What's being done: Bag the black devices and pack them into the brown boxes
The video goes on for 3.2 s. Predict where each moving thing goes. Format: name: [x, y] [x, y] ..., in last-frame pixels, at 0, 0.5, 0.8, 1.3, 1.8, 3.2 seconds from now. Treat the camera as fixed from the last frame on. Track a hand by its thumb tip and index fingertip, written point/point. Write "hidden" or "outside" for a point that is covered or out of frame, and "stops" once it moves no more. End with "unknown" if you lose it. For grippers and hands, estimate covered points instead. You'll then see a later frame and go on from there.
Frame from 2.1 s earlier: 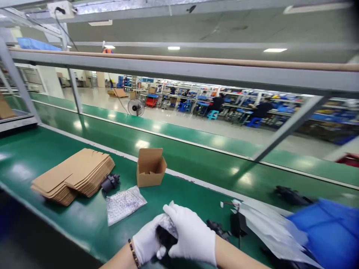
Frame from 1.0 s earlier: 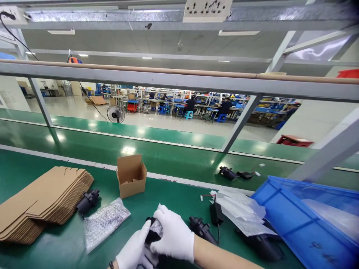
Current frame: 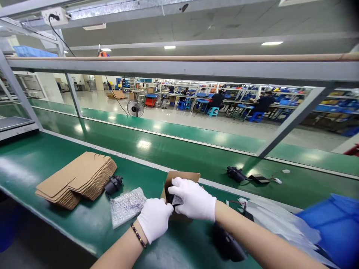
small brown cardboard box: [181, 196] [177, 195] [176, 192] [176, 169] [162, 146] [140, 143]
black device with bubble wrap: [175, 197] [166, 195] [166, 194] [173, 169] [159, 143] [140, 142]
black pump with wired control box: [236, 175] [236, 175] [236, 175] [236, 175] [236, 175] [162, 209]
left hand: [166, 211]/[167, 214] [165, 209]/[165, 211] [166, 208]/[167, 209] [170, 197]/[171, 195] [168, 211]/[168, 208] [88, 186]/[67, 170]
right hand: [177, 205]/[172, 195] [180, 205]/[170, 189] [172, 200]/[168, 199] [175, 180]/[170, 180] [168, 153]/[168, 146] [174, 217]/[156, 197]

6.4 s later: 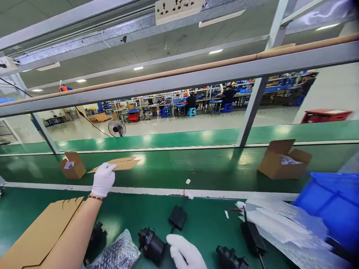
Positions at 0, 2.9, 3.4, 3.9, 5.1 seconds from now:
black pump with wired control box: [152, 246] [152, 246] [154, 254] outside [161, 257]
small brown cardboard box: [117, 164] outside outside outside outside
right hand: [173, 247]/[169, 237] outside outside/[146, 239] outside/[157, 248] [214, 205]/[195, 197]

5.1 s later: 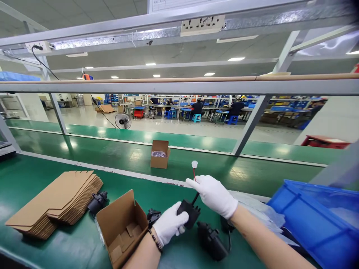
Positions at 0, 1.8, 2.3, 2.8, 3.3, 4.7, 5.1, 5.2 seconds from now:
black pump with wired control box: [154, 218] [166, 223] [162, 223] stops
clear bubble wrap bag: hidden hidden [217, 239] [220, 235] [218, 226] hidden [215, 209] [214, 208]

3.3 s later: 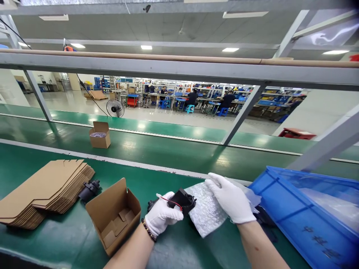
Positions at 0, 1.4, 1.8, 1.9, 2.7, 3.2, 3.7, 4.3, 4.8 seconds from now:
black pump with wired control box: [154, 207] [155, 208] [155, 209] [155, 209] [158, 216] stops
clear bubble wrap bag: [206, 208] hidden [204, 194] [204, 193] [195, 203] [182, 203] [182, 202] [184, 202] [180, 200]
left hand: [185, 220]/[182, 204] [196, 232]/[184, 212] [193, 225]/[183, 192] [192, 227]/[185, 191] [188, 224]/[182, 218] [181, 216]/[170, 196] [183, 224]/[180, 214] [164, 209]/[178, 214] [183, 222]/[176, 218]

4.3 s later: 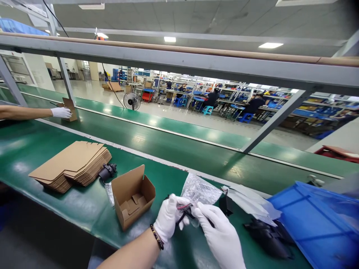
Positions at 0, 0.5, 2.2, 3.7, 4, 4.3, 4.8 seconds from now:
black pump with wired control box: [170, 203] [169, 201] [179, 210] [183, 253] [159, 230] [134, 206] [147, 212]
small brown cardboard box: [134, 197] [134, 197] [134, 197] [134, 197] [134, 197] [148, 210] [160, 203]
clear bubble wrap bag: [199, 195] [195, 192] [199, 206] [200, 253] [172, 231] [143, 209] [148, 211]
left hand: [179, 197]/[191, 205] [196, 212]/[189, 207] unknown
right hand: [196, 211]/[194, 206] [195, 213]/[195, 214] [195, 214]/[207, 194] [188, 252]/[185, 229] unknown

